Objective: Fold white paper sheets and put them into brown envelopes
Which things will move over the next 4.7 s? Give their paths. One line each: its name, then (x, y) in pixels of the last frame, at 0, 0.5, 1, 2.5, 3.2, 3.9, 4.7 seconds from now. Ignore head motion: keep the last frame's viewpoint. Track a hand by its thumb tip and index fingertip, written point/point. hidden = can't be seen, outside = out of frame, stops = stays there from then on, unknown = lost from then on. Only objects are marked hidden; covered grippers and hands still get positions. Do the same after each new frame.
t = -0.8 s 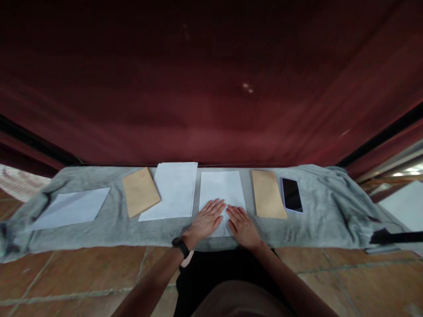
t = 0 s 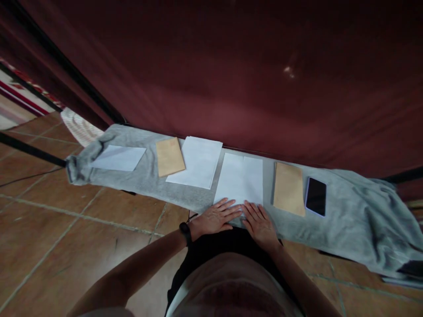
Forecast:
left hand: (233, 229)/(244, 214) (229, 230)/(240, 216) (215, 221)/(221, 206) (215, 207)/(222, 201) (224, 212)/(229, 201) (230, 198)/(230, 185) (225, 196)/(220, 182)
right hand: (245, 221)/(241, 207) (253, 229)/(251, 213) (262, 231)/(262, 215) (255, 219)/(257, 205) (251, 217)/(249, 204) (242, 200)/(247, 188) (249, 200)/(261, 191)

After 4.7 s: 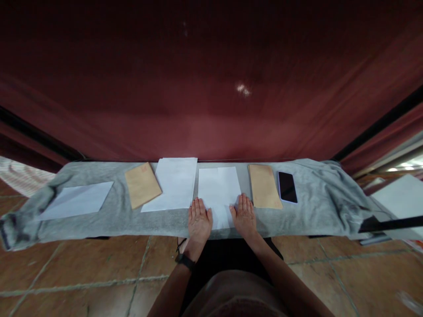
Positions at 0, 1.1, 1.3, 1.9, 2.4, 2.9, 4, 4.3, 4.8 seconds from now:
left hand: (208, 211)/(200, 199) (211, 192)/(206, 182) (210, 192)/(203, 182) (217, 185)/(218, 176) (215, 179)/(212, 171) (212, 178)/(207, 171) (211, 231)/(213, 215) (205, 231)/(213, 217) (203, 223)/(210, 220)
right hand: (232, 208)/(241, 196) (227, 191)/(232, 179) (229, 190)/(236, 180) (219, 183)/(219, 176) (220, 178)/(222, 170) (228, 175)/(235, 168) (235, 217)/(237, 202) (239, 224)/(238, 209) (251, 226)/(244, 209)

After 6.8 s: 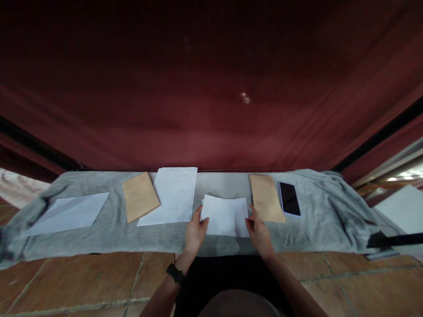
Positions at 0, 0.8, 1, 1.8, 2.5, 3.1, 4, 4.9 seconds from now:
left hand: (206, 219)/(203, 207) (221, 228)/(224, 212) (219, 226)/(218, 211) (209, 229)/(204, 215) (225, 220)/(227, 206) (221, 214)/(219, 202) (211, 219)/(205, 207) (210, 223)/(204, 210)
right hand: (248, 221)/(250, 207) (225, 229)/(225, 214) (227, 228)/(230, 212) (238, 233)/(244, 216) (225, 219)/(224, 207) (227, 213)/(229, 202) (234, 214)/(240, 202) (242, 195)/(244, 187)

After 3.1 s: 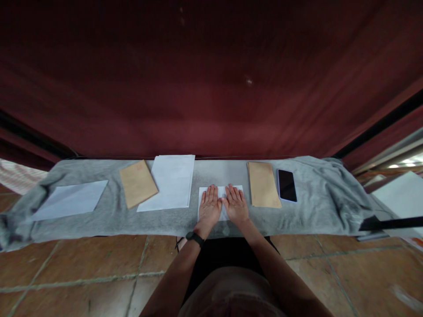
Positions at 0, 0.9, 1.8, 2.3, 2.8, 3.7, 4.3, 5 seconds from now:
left hand: (218, 201)/(216, 189) (208, 205)/(202, 194) (207, 209)/(201, 197) (209, 209)/(203, 196) (220, 224)/(220, 207) (207, 224)/(200, 210) (219, 210)/(220, 197) (213, 202)/(208, 190)
right hand: (224, 199)/(226, 189) (230, 201)/(238, 189) (239, 182)/(242, 174) unknown

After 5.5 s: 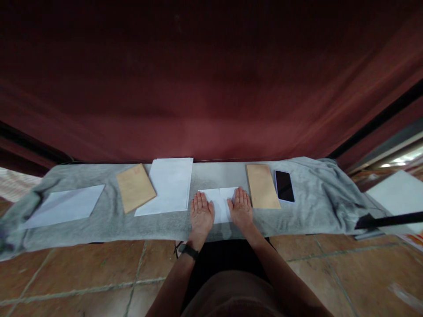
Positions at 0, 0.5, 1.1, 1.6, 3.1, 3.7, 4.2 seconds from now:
left hand: (210, 204)/(203, 194) (226, 205)/(224, 193) (220, 204)/(220, 191) unknown
right hand: (230, 201)/(237, 190) (232, 201)/(236, 190) (226, 203)/(228, 191) (228, 202)/(235, 190) (235, 228)/(237, 211) (240, 230)/(243, 212) (227, 238)/(224, 220)

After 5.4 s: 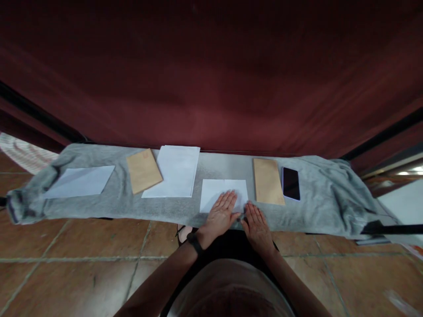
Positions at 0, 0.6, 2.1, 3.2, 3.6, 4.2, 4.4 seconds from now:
white paper sheet: (224, 195) (225, 196) (233, 179) (222, 192) stops
left hand: (237, 214)/(236, 197) (220, 186)/(220, 178) (205, 189)/(203, 189) (209, 208)/(208, 199) (223, 213)/(227, 197) (213, 211)/(212, 195) (210, 210)/(207, 195)
right hand: (242, 222)/(245, 206) (243, 221)/(246, 205) (245, 195)/(236, 197) (255, 210)/(249, 211) (223, 213)/(224, 198) (228, 215)/(234, 198) (232, 214)/(239, 198)

